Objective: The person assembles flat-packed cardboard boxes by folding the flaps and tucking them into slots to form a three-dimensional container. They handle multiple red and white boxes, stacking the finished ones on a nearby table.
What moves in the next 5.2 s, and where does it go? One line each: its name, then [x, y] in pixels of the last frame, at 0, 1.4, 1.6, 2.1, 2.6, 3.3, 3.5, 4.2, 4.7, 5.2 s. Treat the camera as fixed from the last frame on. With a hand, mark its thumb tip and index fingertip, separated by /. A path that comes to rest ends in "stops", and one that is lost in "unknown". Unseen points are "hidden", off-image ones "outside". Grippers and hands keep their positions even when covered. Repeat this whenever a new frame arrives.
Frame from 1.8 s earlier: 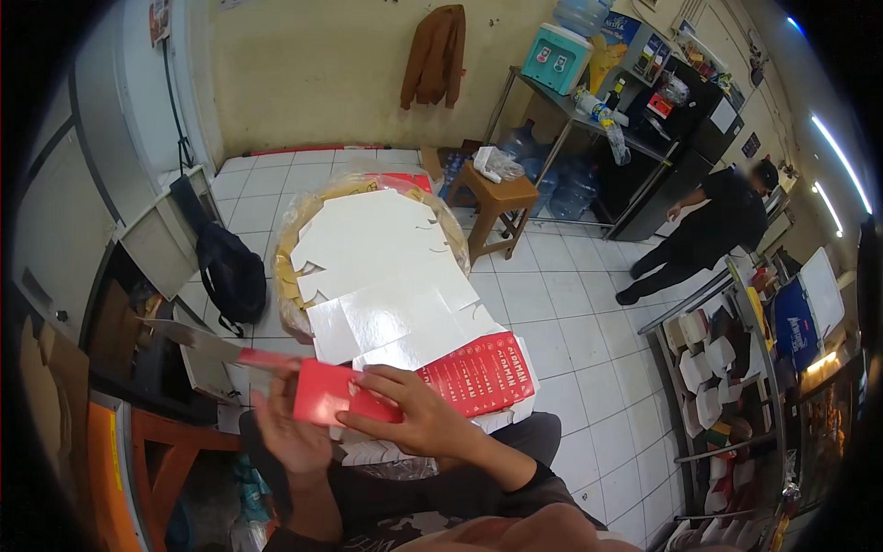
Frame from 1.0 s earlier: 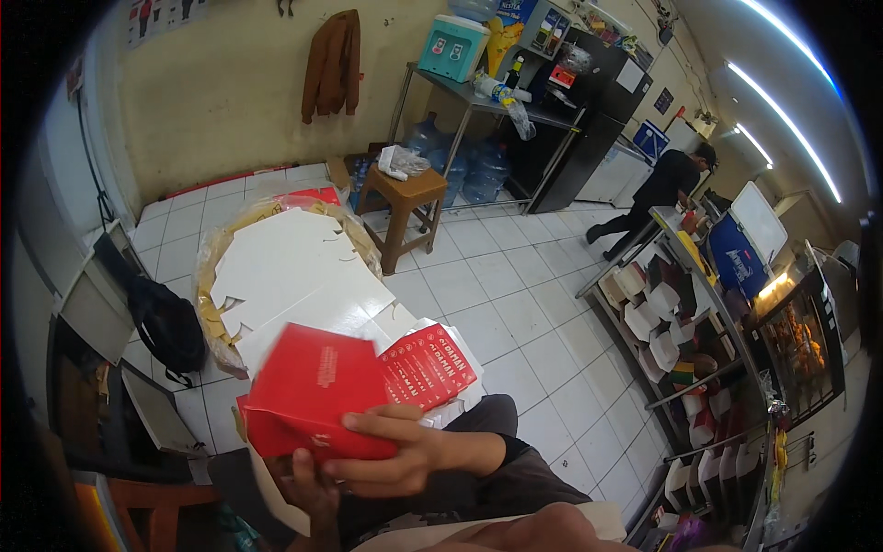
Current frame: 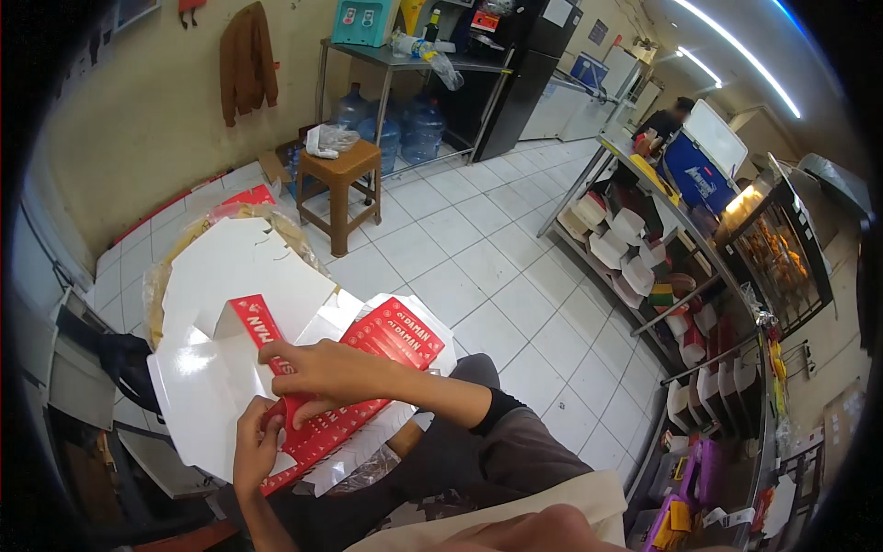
red and white folded box: [237, 379] [247, 360] [264, 357] [257, 367] [474, 258] [422, 320] [421, 319] [419, 323] [413, 328] [415, 332]
stack of nested red boxes: [362, 386] [362, 386] [362, 386] [362, 386] [362, 386] [394, 344] [398, 336] stops
left hand: [277, 413]/[279, 415] [267, 428]/[235, 414] [286, 438]/[254, 419] [279, 476]/[201, 403] [384, 347]/[368, 311] [395, 312]/[383, 306] [401, 322]/[381, 304] [406, 342]/[380, 300] stops
right hand: [300, 423]/[288, 391] [302, 422]/[346, 424] [299, 441]/[339, 444] [364, 445]/[329, 387] [506, 320]/[502, 312] [446, 347]/[443, 346] [442, 353]/[436, 342] [432, 365]/[429, 352] [432, 362]/[426, 354] [431, 370]/[427, 363]

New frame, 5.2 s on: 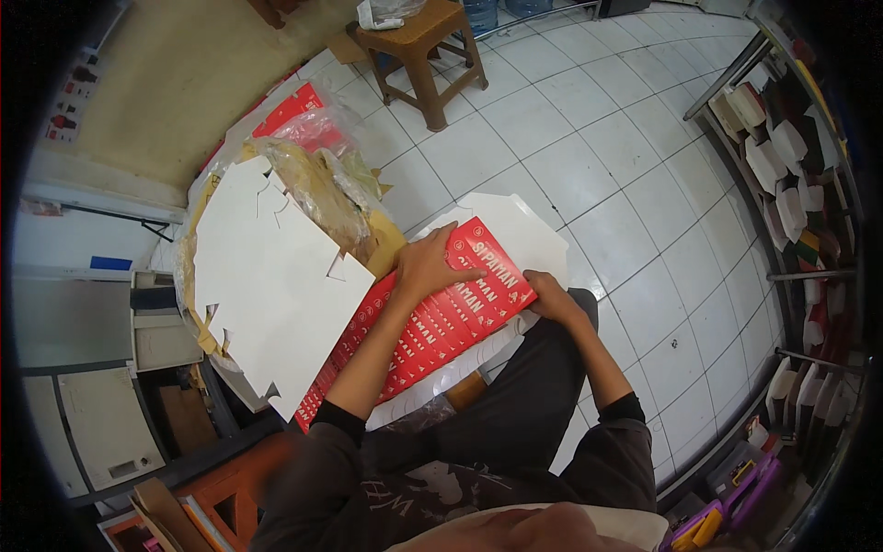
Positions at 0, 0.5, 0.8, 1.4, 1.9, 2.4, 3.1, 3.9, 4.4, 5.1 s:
red and white folded box: [499, 257] [497, 257] [492, 262] [469, 267] [468, 273] [465, 275] [474, 273] hidden hidden hidden
stack of nested red boxes: [418, 331] [419, 332] [414, 333] [399, 337] [396, 340] [390, 343] [381, 347] [381, 351] [398, 341] [405, 334]
left hand: [482, 278]/[450, 222] [479, 276]/[447, 224] [475, 276]/[450, 229] [441, 278]/[421, 236] [449, 285]/[425, 236] unknown
right hand: [519, 304]/[515, 294] [513, 308]/[512, 296] [516, 306]/[511, 298] [496, 311]/[496, 305] [491, 318]/[492, 313] [491, 316]/[489, 311] [504, 315]/[488, 304] [443, 268]/[450, 240] [445, 289]/[470, 226] [447, 300]/[472, 254]

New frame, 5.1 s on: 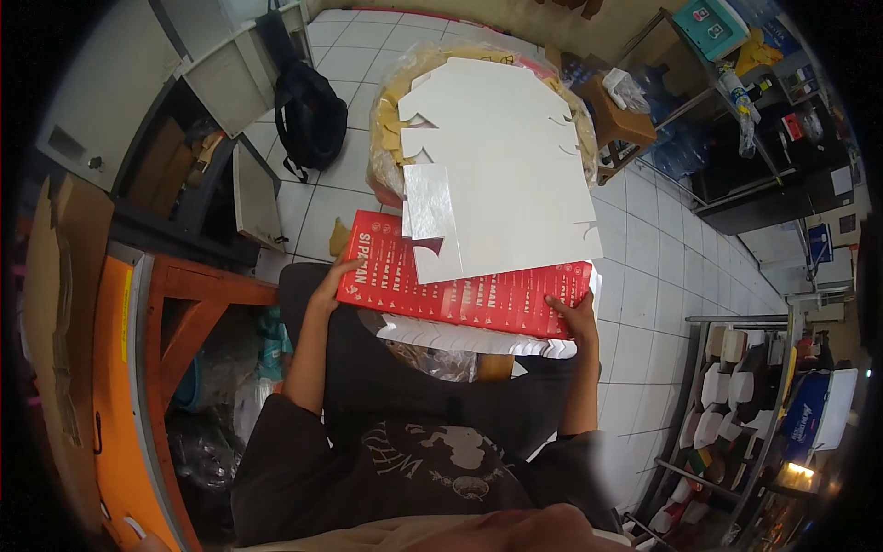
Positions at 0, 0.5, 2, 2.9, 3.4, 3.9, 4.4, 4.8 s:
white and red flat box blank: [497, 168] [497, 168] [494, 164] [492, 159] [484, 154] [475, 160] [463, 152] [457, 143]
left hand: [358, 259]/[362, 252] [349, 256]/[353, 247] [406, 215]/[418, 214] [453, 200]/[470, 195] [475, 219]/[490, 204] [474, 234]/[461, 229] [474, 206]/[472, 196] [477, 187]/[483, 159]
right hand: [547, 297]/[573, 284] [545, 305]/[567, 296] [410, 223]/[457, 169] [504, 237]/[496, 221] [545, 232]/[538, 222] [487, 239]/[493, 236] [499, 215]/[501, 199] [499, 194]/[501, 175]

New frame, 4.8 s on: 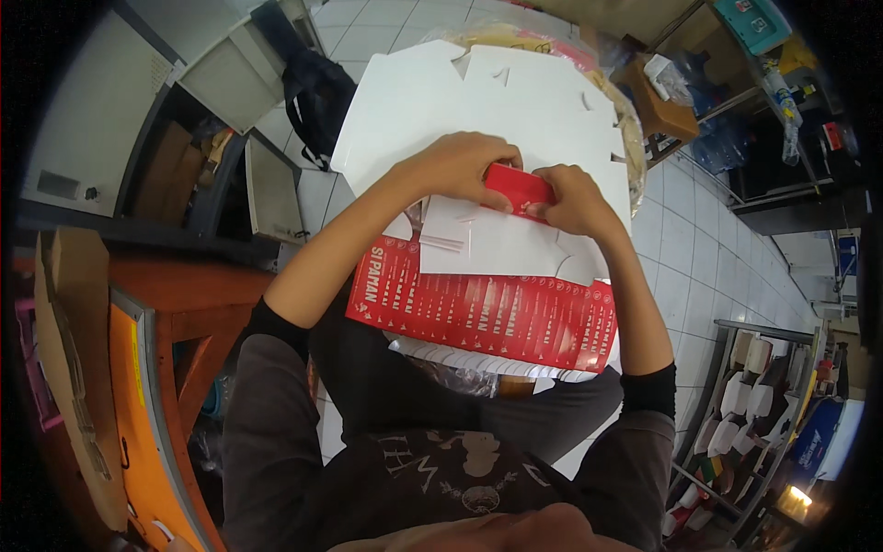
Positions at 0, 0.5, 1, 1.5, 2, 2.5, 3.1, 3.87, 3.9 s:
white and red flat box blank: [483, 145] [477, 151] [486, 147] [486, 151] [481, 144] [483, 150] [476, 170] [483, 159] [485, 160]
left hand: [505, 207]/[513, 172] [499, 206]/[523, 158] [515, 208]/[536, 146] [500, 209]/[521, 120] [499, 206]/[519, 121] [502, 206]/[512, 121] [491, 201]/[509, 120] [492, 198]/[519, 110] [494, 199]/[522, 110]
right hand: [530, 212]/[533, 187] [528, 214]/[533, 156] [535, 113]/[551, 80] [534, 111]/[541, 69] [532, 113]/[537, 77] [551, 122]/[538, 113] [529, 142]/[537, 122] [584, 128]/[587, 96] [585, 128]/[588, 98]

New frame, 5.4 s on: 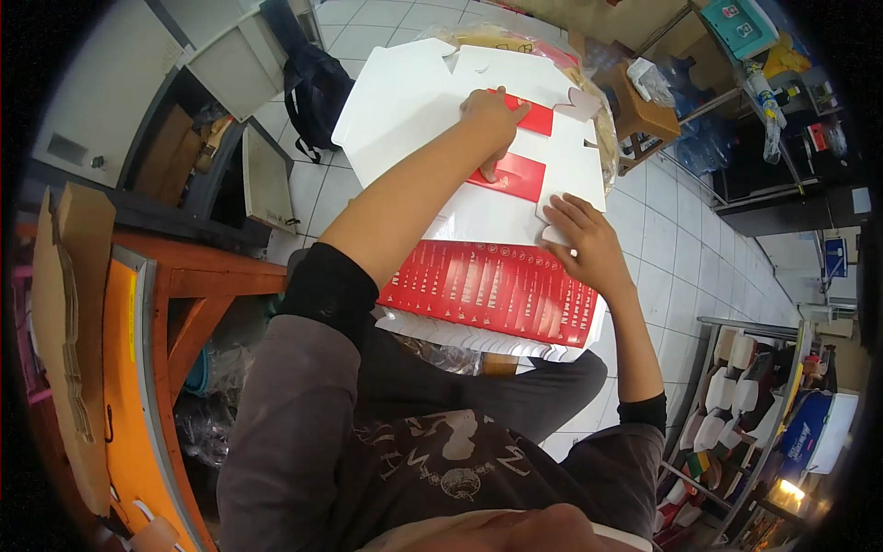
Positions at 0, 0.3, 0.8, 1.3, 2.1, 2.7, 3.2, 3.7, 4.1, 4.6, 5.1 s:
left hand: [484, 180]/[525, 106] [483, 179]/[526, 107] [484, 184]/[526, 106] [483, 183]/[528, 110] [496, 146]/[527, 104] [519, 219]/[542, 203] [522, 229]/[538, 216] [403, 208]/[429, 185] [409, 209]/[431, 194] [413, 204]/[430, 187] [414, 194]/[434, 170]
right hand: [554, 246]/[553, 209] [567, 212]/[556, 199] [556, 200]/[576, 174] [560, 207]/[580, 201] [556, 195]/[580, 184] [557, 198]/[581, 178] [556, 205]/[567, 178] [557, 195]/[588, 147] [490, 217]/[499, 167] [444, 217]/[450, 177] [431, 213]/[443, 168]

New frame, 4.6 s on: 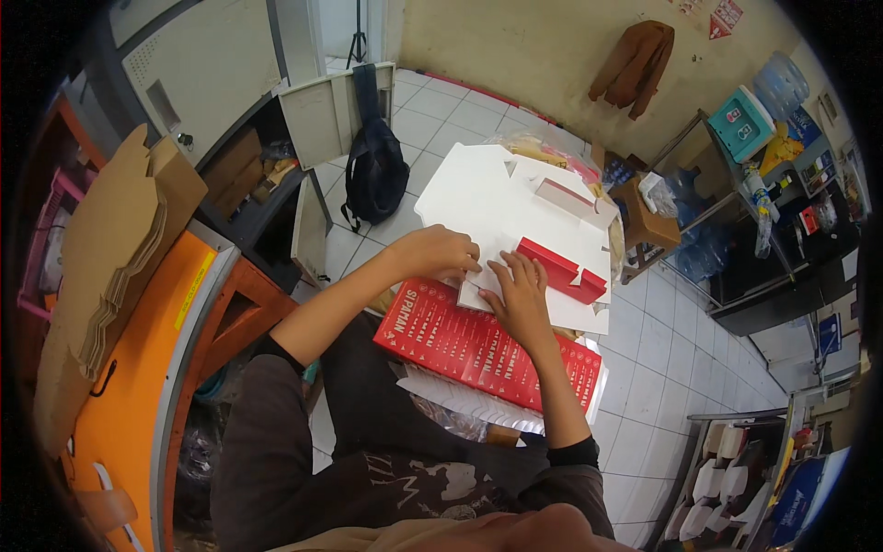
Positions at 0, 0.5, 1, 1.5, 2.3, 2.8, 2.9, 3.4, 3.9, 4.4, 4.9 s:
left hand: [460, 279]/[475, 268] [461, 271]/[481, 254] [450, 268]/[458, 257] [485, 277]/[480, 246] [481, 277]/[503, 206] stops
right hand: [483, 294]/[494, 262] [472, 290]/[488, 254] [502, 279]/[503, 267] [496, 275]/[501, 269] [514, 213]/[516, 185] [518, 208]/[527, 181] [517, 206]/[527, 175] [518, 209]/[525, 179] [519, 206]/[524, 174] [524, 196]/[521, 188] [519, 223]/[512, 216]

